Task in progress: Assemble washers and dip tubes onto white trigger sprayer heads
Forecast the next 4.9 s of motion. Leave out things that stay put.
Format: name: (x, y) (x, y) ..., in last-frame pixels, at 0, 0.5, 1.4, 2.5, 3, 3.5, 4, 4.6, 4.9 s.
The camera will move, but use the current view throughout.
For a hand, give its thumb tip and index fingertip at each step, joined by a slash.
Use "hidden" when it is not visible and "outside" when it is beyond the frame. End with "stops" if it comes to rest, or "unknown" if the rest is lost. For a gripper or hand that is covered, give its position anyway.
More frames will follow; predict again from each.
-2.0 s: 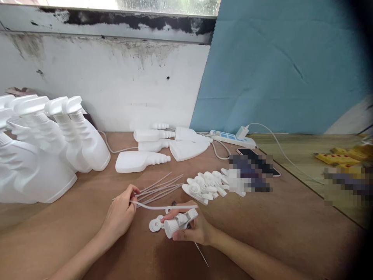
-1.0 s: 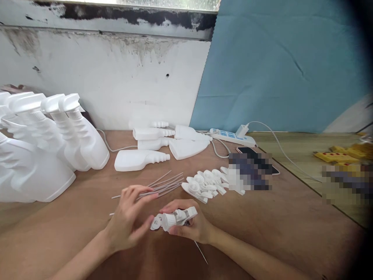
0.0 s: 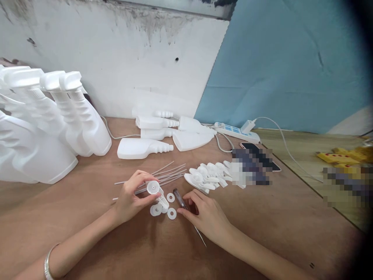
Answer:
white trigger sprayer head: (157, 194) (150, 187) (157, 189) (159, 197) (162, 192) (159, 189) stops
clear-handled screwdriver: (185, 208) (179, 209) (176, 190) (178, 196) (181, 174) (180, 171) (175, 205) (181, 177) (182, 174)
white ring washer: (153, 187) (148, 181) (156, 188) (159, 197) (159, 192) (157, 191) stops
left hand: (158, 192)/(157, 183) (156, 185)/(151, 180) (164, 195)/(165, 185) (164, 201)/(165, 194) (164, 198)/(165, 191) (161, 193)/(165, 186) (162, 192)/(161, 188) stops
right hand: (181, 208)/(185, 204) (173, 203)/(174, 205) (172, 192)/(173, 190) (173, 197)/(171, 195) (178, 175)/(180, 173) (180, 172)/(182, 170) (166, 206)/(168, 210) (176, 180)/(180, 178) (179, 175)/(183, 173)

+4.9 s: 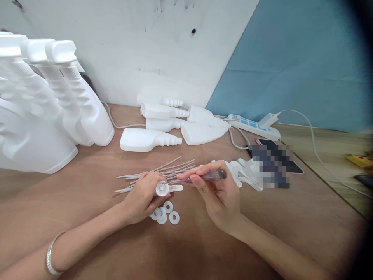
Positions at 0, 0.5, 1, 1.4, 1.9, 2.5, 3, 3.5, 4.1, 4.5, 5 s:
white trigger sprayer head: (166, 188) (165, 190) (166, 192) (165, 190) (167, 194) (168, 199) (165, 193) (165, 191) (167, 194) (166, 191) (165, 191)
clear-handled screwdriver: (199, 178) (198, 194) (199, 180) (183, 228) (197, 174) (201, 182) (201, 202) (181, 231) (196, 227) (200, 212) (201, 209)
white ring washer: (163, 188) (163, 191) (164, 193) (162, 190) (164, 195) (166, 201) (163, 194) (163, 193) (164, 198) stops
left hand: (168, 193)/(167, 187) (168, 194)/(168, 190) (168, 195)/(168, 190) (166, 193)/(167, 188) (169, 197)/(168, 191) (170, 201)/(170, 194) (169, 196)/(168, 191) stops
right hand: (194, 178)/(199, 175) (187, 198)/(191, 197) (193, 181)/(198, 179) (176, 226)/(185, 241) (195, 173)/(200, 172) (195, 186)/(200, 184) (194, 205)/(197, 207) (172, 224)/(180, 232) (182, 218)/(182, 218) (182, 206)/(185, 207) (184, 203)/(185, 205)

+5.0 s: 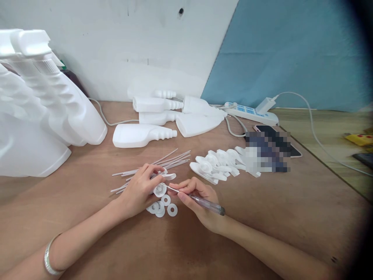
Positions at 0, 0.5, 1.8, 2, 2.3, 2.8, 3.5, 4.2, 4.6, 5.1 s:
clear-handled screwdriver: (196, 199) (197, 207) (184, 213) (185, 214) (186, 209) (190, 196) (192, 193) (192, 189) (189, 182) (190, 179)
white ring washer: (160, 190) (160, 191) (157, 183) (157, 184) (157, 183) (155, 183) (156, 189) (157, 189) stops
left hand: (163, 189)/(166, 185) (161, 189)/(164, 187) (160, 183)/(160, 182) (159, 183)/(160, 183) (159, 182)/(159, 183) (159, 182)/(158, 183) (158, 187)/(160, 186) (159, 187)/(159, 185) stops
right hand: (180, 195)/(181, 197) (179, 199)/(181, 204) (171, 202)/(169, 206) (169, 201)/(170, 208) (169, 196)/(170, 205) (174, 185)/(176, 194) (176, 184)/(182, 196) (177, 181)/(183, 190) (176, 177)/(184, 184) (179, 173)/(186, 181)

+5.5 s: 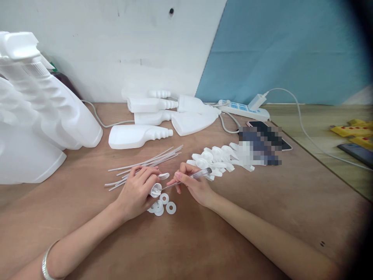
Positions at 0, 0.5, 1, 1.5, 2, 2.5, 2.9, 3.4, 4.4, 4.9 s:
white trigger sprayer head: (157, 186) (158, 187) (157, 185) (151, 181) (148, 180) (153, 194) (157, 164) (214, 125) (218, 140) (218, 140)
clear-handled screwdriver: (186, 179) (185, 181) (184, 185) (185, 185) (186, 189) (190, 192) (190, 191) (190, 194) (191, 192) (186, 189)
white ring washer: (156, 190) (157, 192) (159, 203) (157, 203) (155, 206) hidden hidden hidden hidden hidden
left hand: (159, 188)/(158, 187) (159, 188)/(159, 187) (158, 188)/(159, 185) (157, 183)/(156, 181) (155, 184)/(152, 179) (158, 204)/(156, 188) (164, 167)/(163, 159) (222, 127)/(216, 124) (232, 126)/(227, 131) (102, 147)/(99, 141)
right hand: (176, 174)/(184, 181) (172, 178)/(182, 183) (170, 181)/(181, 189) (168, 182)/(181, 189) (172, 184)/(182, 192) (174, 182)/(180, 194) (174, 179)/(177, 188) (171, 186)/(176, 192) (173, 186)/(178, 190) (172, 187)/(171, 183)

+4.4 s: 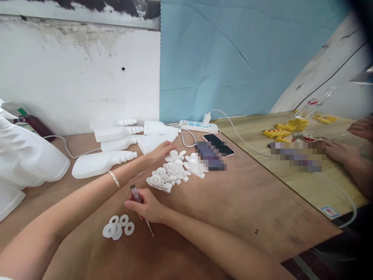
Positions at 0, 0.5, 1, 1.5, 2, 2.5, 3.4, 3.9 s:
clear-handled screwdriver: (142, 208) (137, 206) (136, 199) (129, 198) stops
white spray bottle with trigger: (17, 157) (17, 157) (17, 157) outside outside outside outside outside
left hand: (174, 145)/(174, 148) (54, 180)/(52, 175) (34, 172)/(30, 162) (8, 129)/outside (29, 132)/outside (11, 126)/outside (16, 125)/outside (17, 130)/outside
right hand: (124, 205)/(130, 208) (123, 206)/(124, 202) (126, 199)/(125, 194) (131, 202)/(123, 188) (130, 203)/(123, 192) stops

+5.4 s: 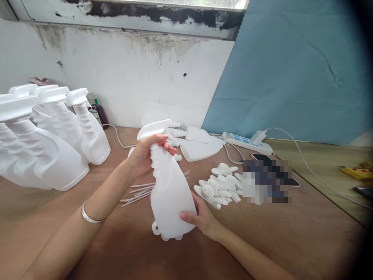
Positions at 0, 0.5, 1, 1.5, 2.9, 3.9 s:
white spray bottle with trigger: (169, 185) (166, 180) (166, 179) (171, 176) stops
left hand: (167, 137)/(159, 145) (170, 142)/(156, 152) (172, 134)/(167, 147) (172, 134)/(175, 140) (170, 134)/(176, 138) (167, 134)/(177, 135)
right hand: (181, 217)/(173, 195) (175, 228)/(169, 200) (175, 227)/(170, 198) (177, 223)/(173, 196) (178, 221)/(173, 194) (178, 220)/(174, 193)

